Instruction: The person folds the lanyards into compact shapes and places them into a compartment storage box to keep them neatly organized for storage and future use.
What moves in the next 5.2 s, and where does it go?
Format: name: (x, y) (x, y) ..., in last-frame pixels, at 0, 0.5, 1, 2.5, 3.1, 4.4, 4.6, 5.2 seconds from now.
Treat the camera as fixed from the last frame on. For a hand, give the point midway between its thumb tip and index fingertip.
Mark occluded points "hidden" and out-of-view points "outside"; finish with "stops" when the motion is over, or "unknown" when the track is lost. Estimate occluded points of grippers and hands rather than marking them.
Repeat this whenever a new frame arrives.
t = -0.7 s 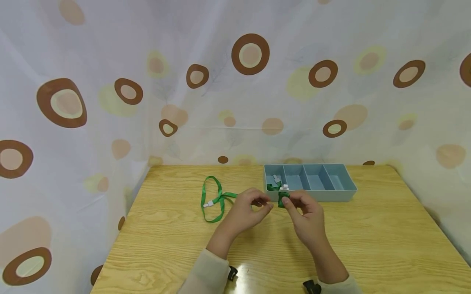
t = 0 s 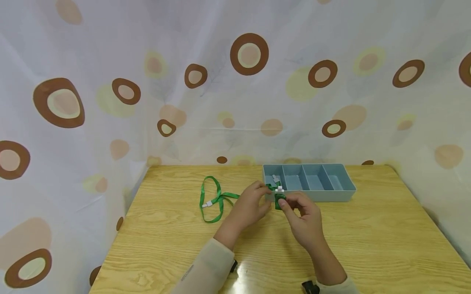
green lanyard with white clip: (280, 199) (279, 198) (279, 197) (302, 177) (301, 174) (300, 180) (294, 183) (293, 182)
left hand: (277, 195) (276, 193) (275, 197) (276, 202) stops
right hand: (283, 200) (283, 199) (283, 198) (306, 178) (304, 174) (305, 178) (304, 177) (294, 184)

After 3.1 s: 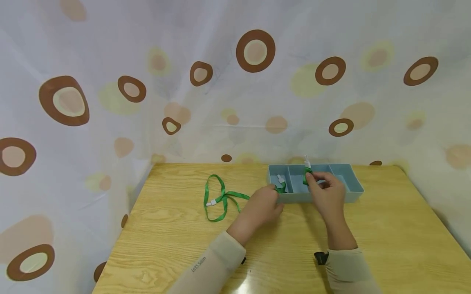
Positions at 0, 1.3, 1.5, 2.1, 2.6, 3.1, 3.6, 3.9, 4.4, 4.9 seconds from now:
green lanyard with white clip: (308, 174) (306, 180) (300, 183) stops
left hand: (281, 204) (282, 205) (282, 205) (282, 204) (282, 202) (284, 197) (265, 193) (249, 190) (216, 198) (218, 206)
right hand: (309, 174) (310, 178) (309, 177) (300, 184) (297, 192) (293, 194) (291, 194) (296, 192) stops

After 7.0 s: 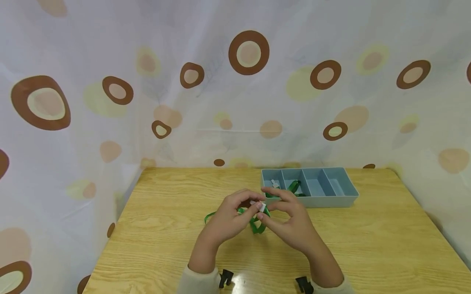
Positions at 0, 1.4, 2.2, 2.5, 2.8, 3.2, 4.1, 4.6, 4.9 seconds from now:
green lanyard with white clip: (258, 222) (260, 219) (257, 228) (261, 225) (265, 225) (266, 219) (267, 219) (269, 215) (273, 213)
left hand: (268, 200) (261, 198) (250, 193) (247, 191) (246, 190) (242, 187) (233, 185) stops
right hand: (265, 213) (270, 208) (272, 215) (278, 214) (278, 218) (284, 216) (285, 222) (288, 215) (291, 214)

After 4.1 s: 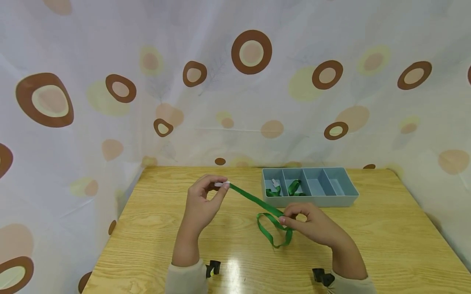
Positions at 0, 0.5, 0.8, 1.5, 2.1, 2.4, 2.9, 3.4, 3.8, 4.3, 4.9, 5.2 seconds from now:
green lanyard with white clip: (273, 214) (275, 210) (278, 209) (281, 207) (281, 206) (279, 207) (275, 204) (270, 205) (270, 206) (271, 204) (272, 203) (272, 199)
left hand: (234, 183) (234, 183) (233, 182) (227, 180) (223, 180) (222, 179) (217, 177) (213, 176) stops
right hand: (286, 220) (289, 213) (292, 212) (300, 214) (310, 215) (314, 220) (322, 218) (329, 227) (334, 229) (340, 226) (340, 216) (340, 214)

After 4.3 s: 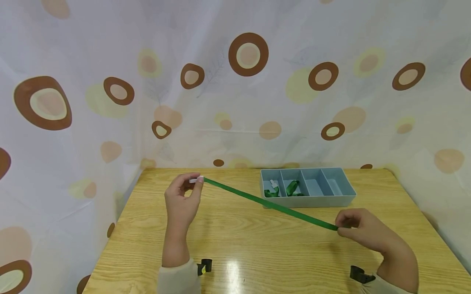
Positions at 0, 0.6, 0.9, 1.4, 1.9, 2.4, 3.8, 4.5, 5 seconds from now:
green lanyard with white clip: (269, 204) (270, 203) (270, 200) (269, 204) (269, 207) (269, 205) (272, 198) (271, 202) (274, 192)
right hand: (337, 225) (337, 216) (338, 214) (336, 214) (332, 209) (337, 203) (345, 192) (347, 196) (353, 191)

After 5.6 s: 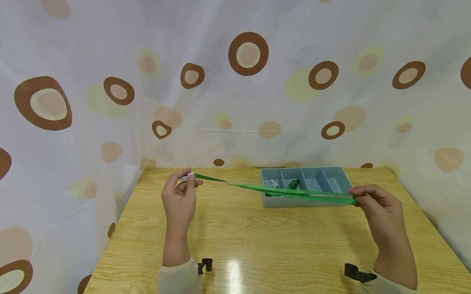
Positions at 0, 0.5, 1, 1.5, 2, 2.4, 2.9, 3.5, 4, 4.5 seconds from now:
green lanyard with white clip: (273, 191) (274, 188) (275, 187) (275, 185) (275, 182) (275, 182) (277, 184) (281, 193) stops
left hand: (201, 171) (204, 177) (205, 178) (204, 176) (201, 175) (202, 174) (203, 175) (210, 178) stops
right hand: (356, 192) (356, 193) (357, 189) (359, 187) (358, 188) (359, 185) (362, 183) stops

